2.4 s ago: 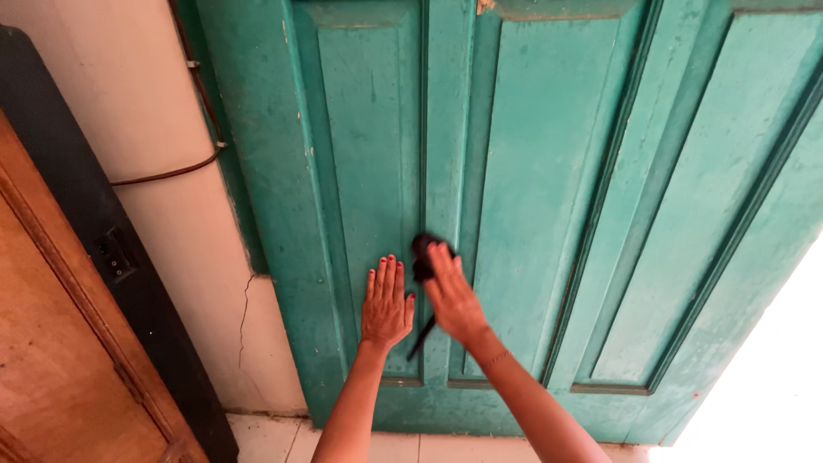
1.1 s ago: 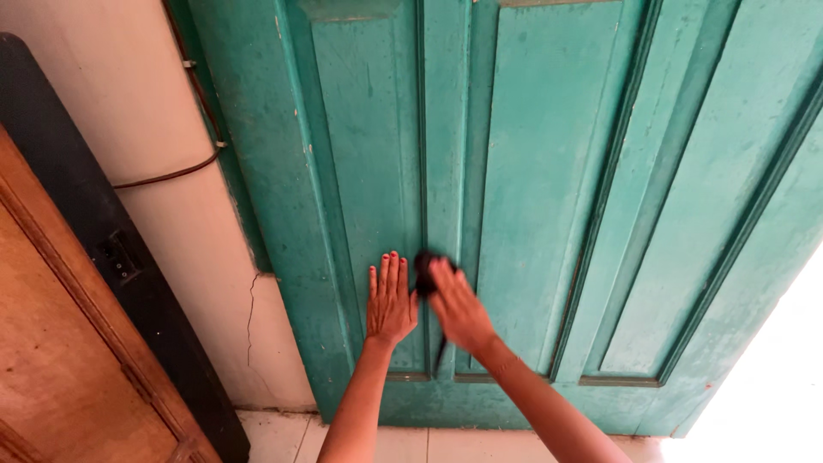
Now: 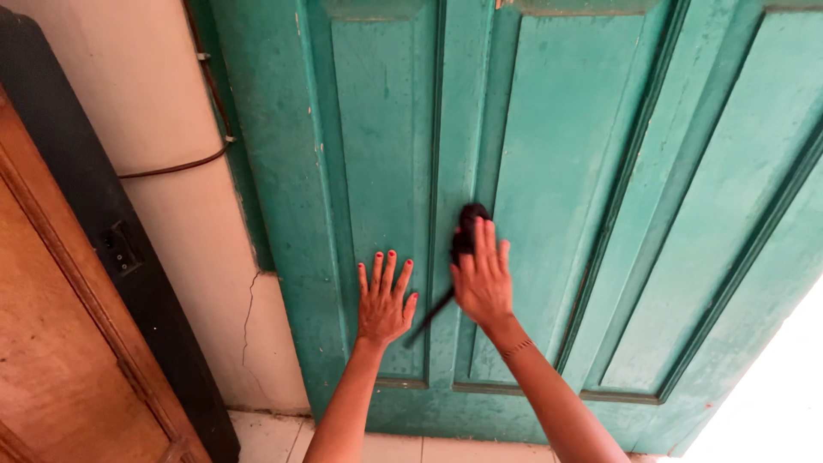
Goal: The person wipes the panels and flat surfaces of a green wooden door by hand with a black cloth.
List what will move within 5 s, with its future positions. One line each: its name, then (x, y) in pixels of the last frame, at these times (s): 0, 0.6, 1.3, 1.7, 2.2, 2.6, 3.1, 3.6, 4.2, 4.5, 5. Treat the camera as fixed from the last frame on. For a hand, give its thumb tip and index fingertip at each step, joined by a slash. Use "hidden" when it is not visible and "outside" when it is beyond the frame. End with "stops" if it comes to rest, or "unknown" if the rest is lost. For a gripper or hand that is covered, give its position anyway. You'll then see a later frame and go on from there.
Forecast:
black cloth: (471, 231) (456, 227) (463, 231) (547, 252) (498, 285) (542, 241) (498, 292) (503, 269) (511, 249) (554, 278) (515, 286)
left hand: (416, 294)/(409, 260) (415, 290)/(407, 256) (415, 293)/(406, 261) (419, 294)/(401, 260) (483, 290)/(475, 253) (481, 286)/(473, 251) (480, 289)/(474, 255) (479, 288)/(474, 256) (477, 291)/(475, 257) stops
right hand: (451, 269)/(463, 253) (457, 266)/(457, 256) (467, 267)/(462, 254) (552, 293)/(546, 284) (519, 312)/(515, 309) (526, 271)/(542, 253) (511, 316)/(505, 292) (514, 292)/(509, 265) (517, 276)/(516, 247) (568, 302)/(557, 266) (529, 307)/(518, 281)

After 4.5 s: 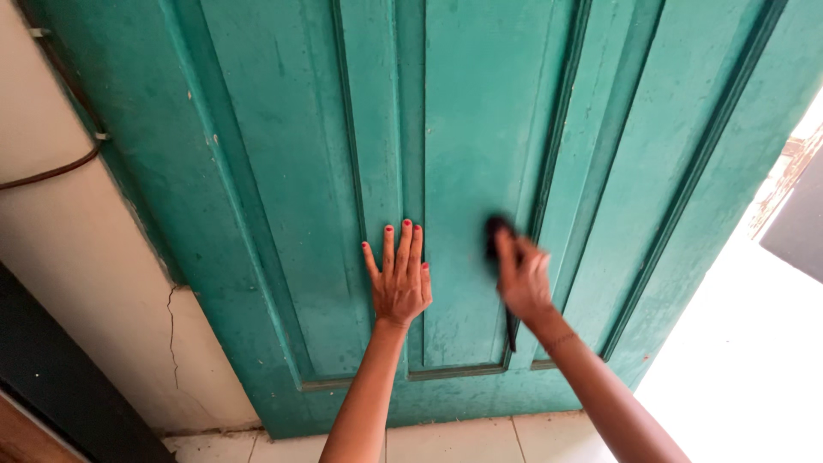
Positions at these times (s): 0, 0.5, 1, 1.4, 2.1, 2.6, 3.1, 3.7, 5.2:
black cloth: (498, 239) (459, 253) (428, 224) (507, 184) (505, 170) (504, 218) (476, 246) (516, 200) (462, 241)
right hand: (512, 261)/(499, 227) (475, 271)/(462, 247) (441, 250)/(433, 219) (511, 217)/(510, 178) (497, 203)/(500, 164) (518, 241)/(505, 206) (494, 262)/(477, 232) (523, 229)/(522, 185) (488, 261)/(472, 233)

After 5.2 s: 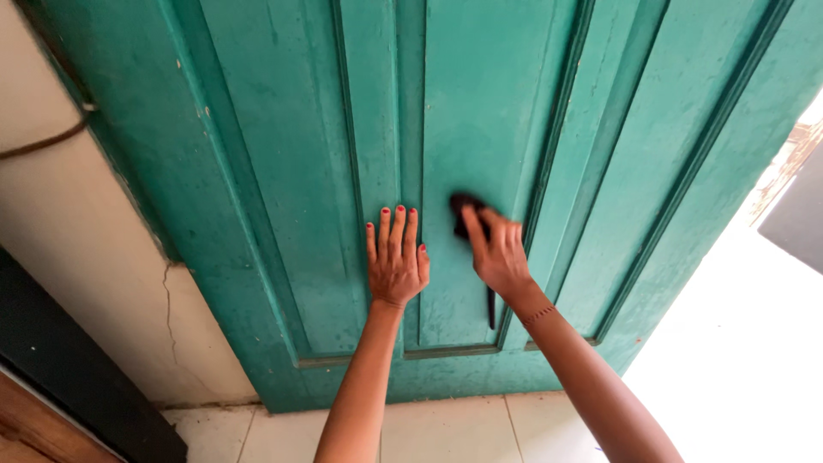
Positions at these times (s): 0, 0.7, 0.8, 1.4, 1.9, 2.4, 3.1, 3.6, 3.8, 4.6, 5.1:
black cloth: (465, 215) (447, 227) (470, 220) (458, 192) (454, 231) (436, 237) (441, 254) (451, 230) (448, 273) (491, 258) (457, 287)
left hand: (419, 245)/(411, 211) (417, 245)/(408, 213) (418, 245)/(409, 212) (418, 245)/(407, 212) (417, 246)/(406, 213) (411, 245)/(403, 213) (402, 247)/(392, 219) (404, 247)/(396, 219) (405, 247)/(400, 219) (411, 249)/(402, 217) (410, 251)/(400, 219)
right hand: (492, 236)/(476, 207) (469, 242)/(448, 218) (489, 234)/(468, 208) (473, 215)/(454, 179) (468, 241)/(453, 220) (457, 249)/(439, 226) (458, 264)/(445, 243) (471, 250)/(457, 221) (460, 285)/(450, 265) (500, 280)/(485, 257) (470, 300)/(455, 281)

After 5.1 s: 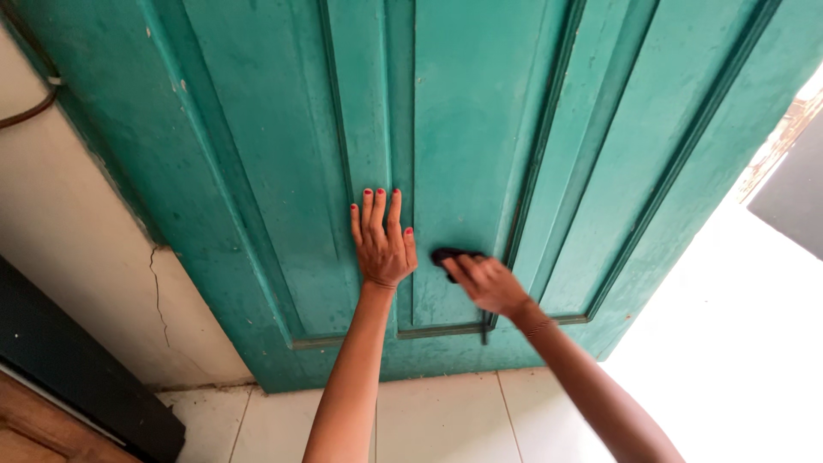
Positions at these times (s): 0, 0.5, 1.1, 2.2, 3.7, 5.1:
black cloth: (453, 262) (432, 231) (448, 226) (479, 182) (467, 215) (519, 190)
left hand: (406, 226)/(395, 193) (408, 223)/(395, 190) (409, 221)/(396, 189) (401, 219)/(394, 187) (432, 252)/(460, 233) (425, 242)/(450, 220)
right hand: (466, 275)/(451, 256) (451, 241)/(439, 217) (460, 245)/(447, 222) (491, 210)/(482, 175) (481, 238)/(465, 210) (532, 215)/(526, 180)

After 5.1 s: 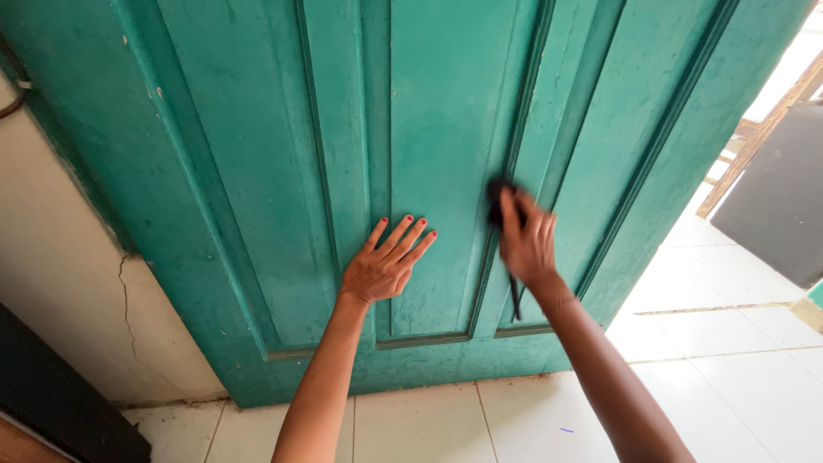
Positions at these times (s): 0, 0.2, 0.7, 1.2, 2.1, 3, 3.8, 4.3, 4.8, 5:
black cloth: (502, 203) (514, 140) (503, 233) (490, 271) (497, 214) (472, 191) (443, 278) (429, 251) (428, 222) (423, 258)
left hand: (410, 257)/(434, 234) (409, 256)/(433, 234) (412, 254)/(436, 232) (411, 256)/(435, 233) (412, 254)/(438, 231) (407, 257)/(419, 230) (408, 248)/(412, 220) (413, 255)/(414, 222) (408, 252)/(407, 220) (401, 250)/(407, 221)
right hand: (515, 228)/(508, 193) (516, 179)/(522, 132) (517, 248)/(508, 223) (513, 279)/(496, 257) (501, 236)/(508, 196) (482, 216)/(485, 170) (448, 294)/(444, 264) (430, 271)/(434, 237) (430, 250)/(438, 215) (431, 278)/(429, 247)

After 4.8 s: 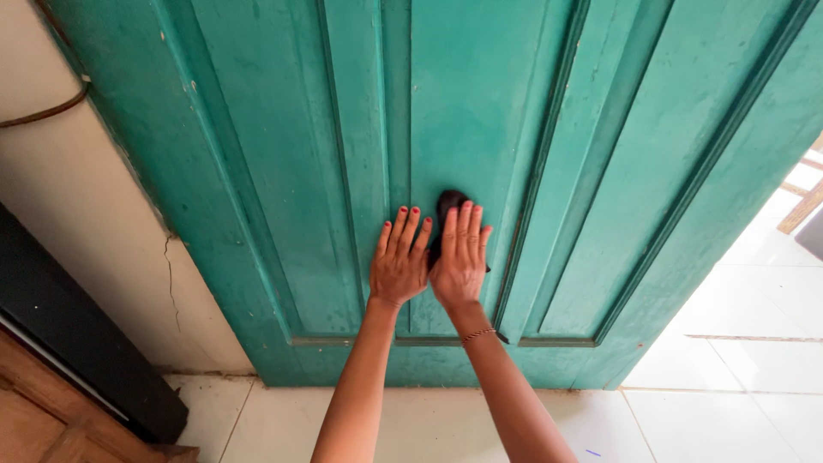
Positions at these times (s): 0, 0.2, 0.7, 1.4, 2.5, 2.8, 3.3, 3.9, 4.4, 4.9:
black cloth: (449, 220) (442, 254) (429, 226) (431, 241) (495, 204) (434, 243) (473, 185) (508, 276) (433, 247) (451, 80)
left hand: (427, 247)/(428, 217) (420, 245)/(427, 218) (426, 245)/(419, 220) (416, 246)/(412, 224) (411, 243)/(406, 219) (411, 242)/(405, 218) (411, 242)/(407, 218) (411, 241)/(405, 217) (413, 241)/(406, 218) (407, 218)/(401, 193)
right hand: (449, 247)/(460, 214) (448, 275)/(449, 245) (435, 247)/(441, 214) (438, 260)/(443, 228) (497, 233)/(506, 189) (453, 257)/(446, 226) (476, 217)/(485, 172) (521, 300)/(521, 261) (441, 262)/(427, 236) (463, 105)/(449, 46)

